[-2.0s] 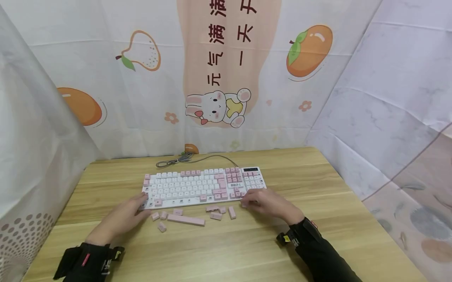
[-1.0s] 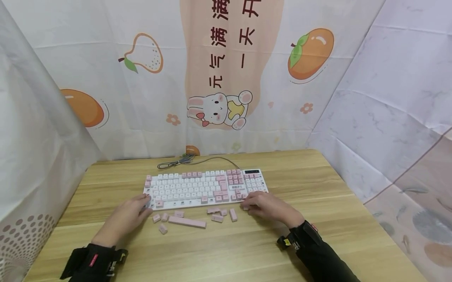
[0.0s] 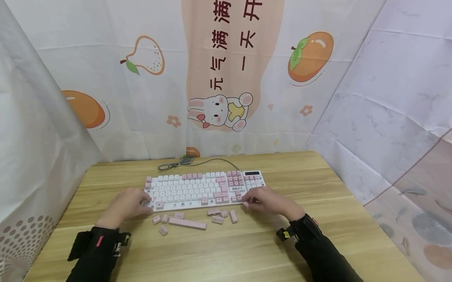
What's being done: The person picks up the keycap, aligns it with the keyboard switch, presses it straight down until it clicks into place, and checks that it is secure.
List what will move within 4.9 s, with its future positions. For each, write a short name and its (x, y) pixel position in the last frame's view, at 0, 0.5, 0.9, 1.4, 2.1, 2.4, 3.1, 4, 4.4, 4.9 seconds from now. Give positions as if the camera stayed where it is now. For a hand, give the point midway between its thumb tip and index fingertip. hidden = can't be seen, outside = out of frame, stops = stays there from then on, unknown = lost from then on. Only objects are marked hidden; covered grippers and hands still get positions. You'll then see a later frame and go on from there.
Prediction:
small pink keycap: (246, 204) (254, 178) (261, 173) stops
right hand: (249, 206) (258, 180) (262, 175) (265, 177) stops

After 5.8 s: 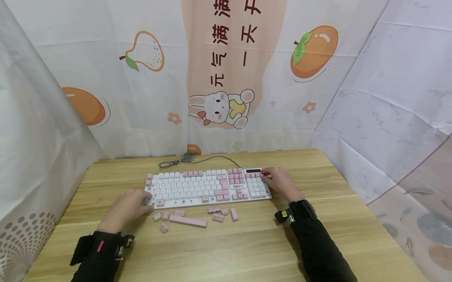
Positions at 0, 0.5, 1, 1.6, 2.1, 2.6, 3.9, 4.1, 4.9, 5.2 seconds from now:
oblong pink keycap: (234, 214) (234, 214) (234, 214) (234, 214) (234, 214) (234, 214) (234, 214) (234, 214) (237, 208) (240, 203)
right hand: (265, 177) (263, 174) (248, 183) (236, 210) (236, 218) (235, 220) (234, 220) (235, 219) (239, 211) (242, 205)

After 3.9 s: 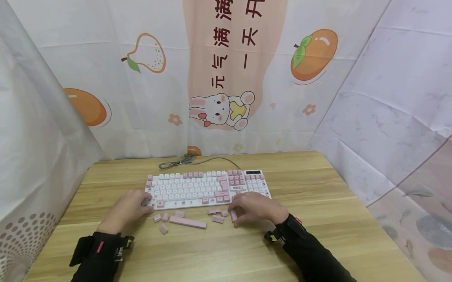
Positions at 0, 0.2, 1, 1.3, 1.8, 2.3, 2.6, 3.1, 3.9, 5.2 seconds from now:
oblong pink keycap: (234, 215) (234, 215) (237, 209) (240, 204) (255, 188) (265, 182) stops
left hand: (155, 206) (155, 207) (155, 206) (155, 206) (155, 206) (158, 198) (160, 198) stops
right hand: (234, 221) (235, 220) (239, 212) (242, 206) (257, 189) (269, 183) stops

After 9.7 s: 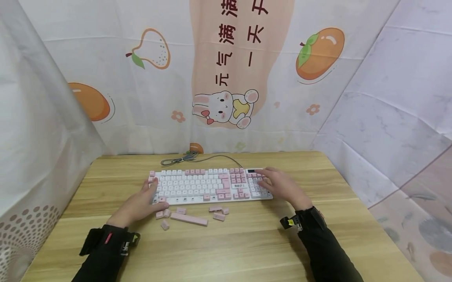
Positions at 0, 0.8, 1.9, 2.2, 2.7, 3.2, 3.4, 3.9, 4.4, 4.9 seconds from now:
right hand: (261, 178) (239, 197) (219, 219) (216, 222) (217, 221) (217, 220) (217, 221) (218, 224) (220, 221) (223, 213)

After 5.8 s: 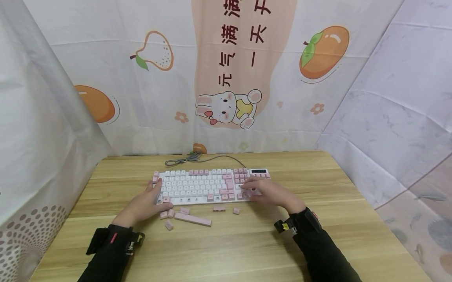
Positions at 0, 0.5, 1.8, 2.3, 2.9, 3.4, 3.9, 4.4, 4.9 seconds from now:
right hand: (250, 195) (260, 192) (269, 191) (277, 193) stops

